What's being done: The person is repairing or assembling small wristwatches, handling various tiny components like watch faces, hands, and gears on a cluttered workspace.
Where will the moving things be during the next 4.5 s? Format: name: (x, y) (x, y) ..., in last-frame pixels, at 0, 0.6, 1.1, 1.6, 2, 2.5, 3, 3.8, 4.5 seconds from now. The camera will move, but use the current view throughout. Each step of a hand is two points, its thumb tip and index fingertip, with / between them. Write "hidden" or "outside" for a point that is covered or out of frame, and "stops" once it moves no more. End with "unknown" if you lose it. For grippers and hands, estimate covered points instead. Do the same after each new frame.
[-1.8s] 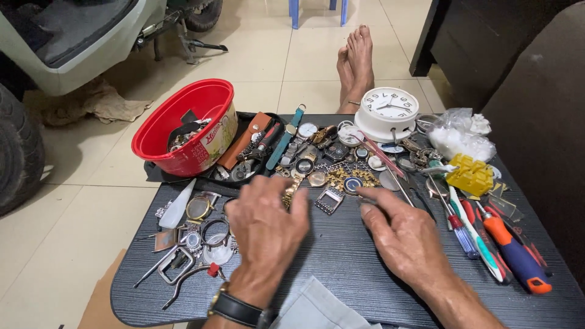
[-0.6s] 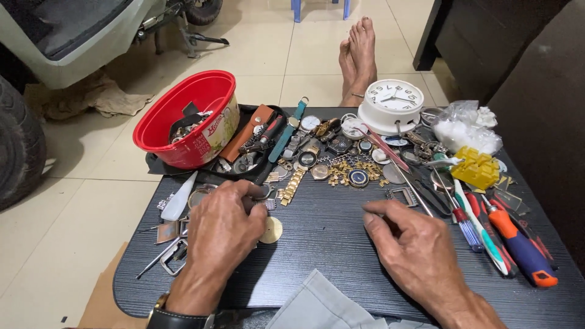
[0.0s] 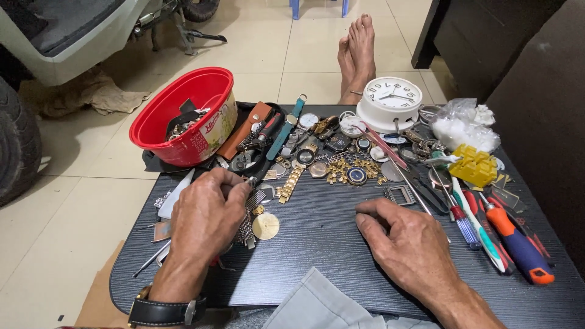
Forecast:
pale gold watch dial: (266, 226) (266, 225) (267, 206) (271, 211) (274, 211) stops
left hand: (244, 189)/(241, 193) (279, 246)/(256, 220) (271, 212)/(260, 212) (266, 202)/(250, 192) (308, 168)/(299, 158) (383, 157)/(383, 142) (380, 163)/(379, 150) (395, 153)/(382, 147) (385, 142)/(389, 133)

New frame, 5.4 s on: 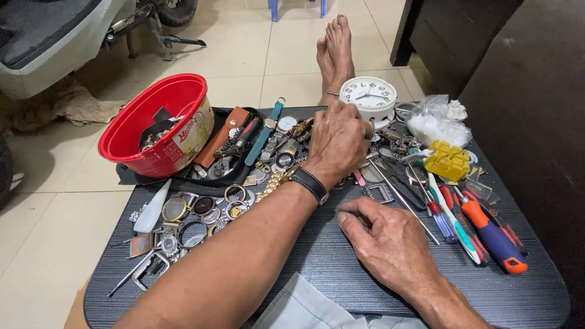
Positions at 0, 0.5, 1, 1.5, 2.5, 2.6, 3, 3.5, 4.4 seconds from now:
white watch dial with brass back: hidden (374, 122) (291, 151) (304, 186) (329, 203) stops
left hand: (364, 135)/(367, 136) (363, 119)/(361, 122) (282, 158)/(284, 139) (300, 197)/(288, 165) (329, 206)/(331, 190) stops
right hand: (345, 221)/(342, 216) (346, 221)/(343, 217) (350, 213)/(349, 195) (338, 202)/(345, 175) (346, 214)/(348, 216) (346, 214)/(348, 215) (349, 215)/(351, 220) (345, 221)/(347, 227) (346, 220)/(349, 224)

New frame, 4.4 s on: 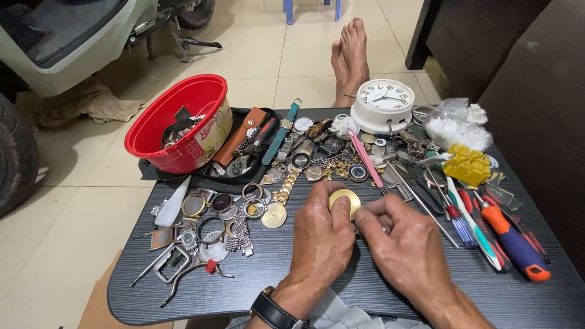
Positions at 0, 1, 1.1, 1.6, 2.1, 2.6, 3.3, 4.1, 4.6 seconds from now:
left hand: (344, 202)/(344, 190) (343, 202)/(344, 190) (343, 202)/(344, 190) (354, 197)/(346, 178) (351, 198)/(360, 212) (346, 202)/(352, 194) (350, 202)/(354, 197) (344, 204)/(350, 190) (345, 204)/(351, 191)
right hand: (362, 219)/(365, 224) (358, 221)/(360, 225) (362, 220)/(363, 223) (368, 210)/(362, 210) (370, 206)/(369, 203) (364, 211)/(368, 209) (365, 212)/(367, 210) (364, 215)/(365, 215) (366, 211)/(367, 211)

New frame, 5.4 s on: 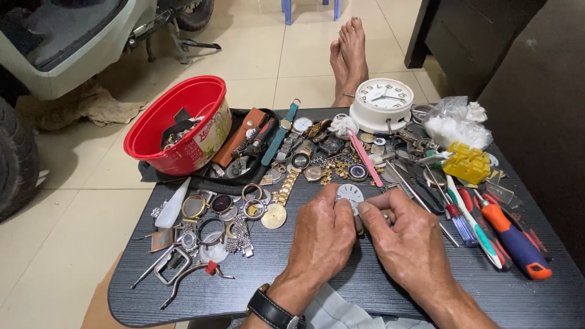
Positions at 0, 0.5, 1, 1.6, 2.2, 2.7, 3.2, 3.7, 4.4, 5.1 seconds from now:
left hand: (343, 204)/(347, 195) (343, 204)/(350, 206) (344, 205)/(349, 199) (343, 201)/(346, 193) (343, 203)/(347, 198) (342, 201)/(342, 187) (347, 205)/(350, 211) (346, 202)/(352, 199) (345, 202)/(349, 201) (344, 201)/(344, 189)

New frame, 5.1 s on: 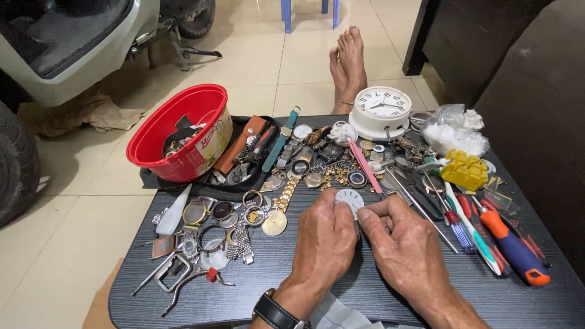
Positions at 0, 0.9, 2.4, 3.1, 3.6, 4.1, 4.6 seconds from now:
left hand: (343, 209)/(343, 196) (342, 209)/(343, 199) (346, 206)/(351, 215) (343, 210)/(352, 210) (341, 207)/(349, 215) (341, 208)/(347, 208) (342, 208)/(348, 210)

